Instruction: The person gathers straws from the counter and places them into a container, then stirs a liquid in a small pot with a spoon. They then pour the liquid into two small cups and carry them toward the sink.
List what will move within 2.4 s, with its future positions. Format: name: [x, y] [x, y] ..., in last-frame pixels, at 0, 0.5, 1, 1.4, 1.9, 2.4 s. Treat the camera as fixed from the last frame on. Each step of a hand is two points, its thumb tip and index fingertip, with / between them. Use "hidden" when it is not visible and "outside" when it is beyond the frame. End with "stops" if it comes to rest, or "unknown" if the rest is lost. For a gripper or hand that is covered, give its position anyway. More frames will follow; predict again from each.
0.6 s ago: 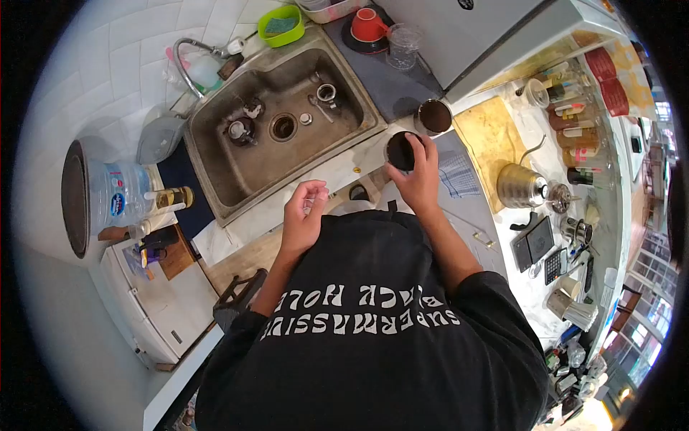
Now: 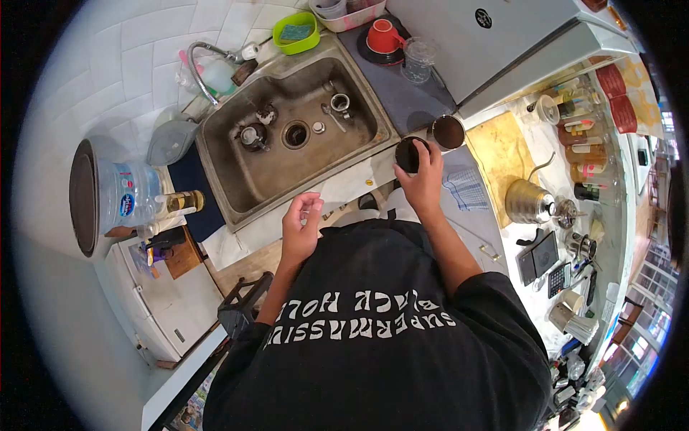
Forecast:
left hand: [317, 202]/[317, 194] [349, 187]/[349, 179] [394, 169]/[384, 146] [400, 170]/[390, 146] stops
right hand: [397, 164]/[416, 138] [398, 164]/[425, 144] [467, 149]/[472, 141] [466, 128]/[456, 121] stops

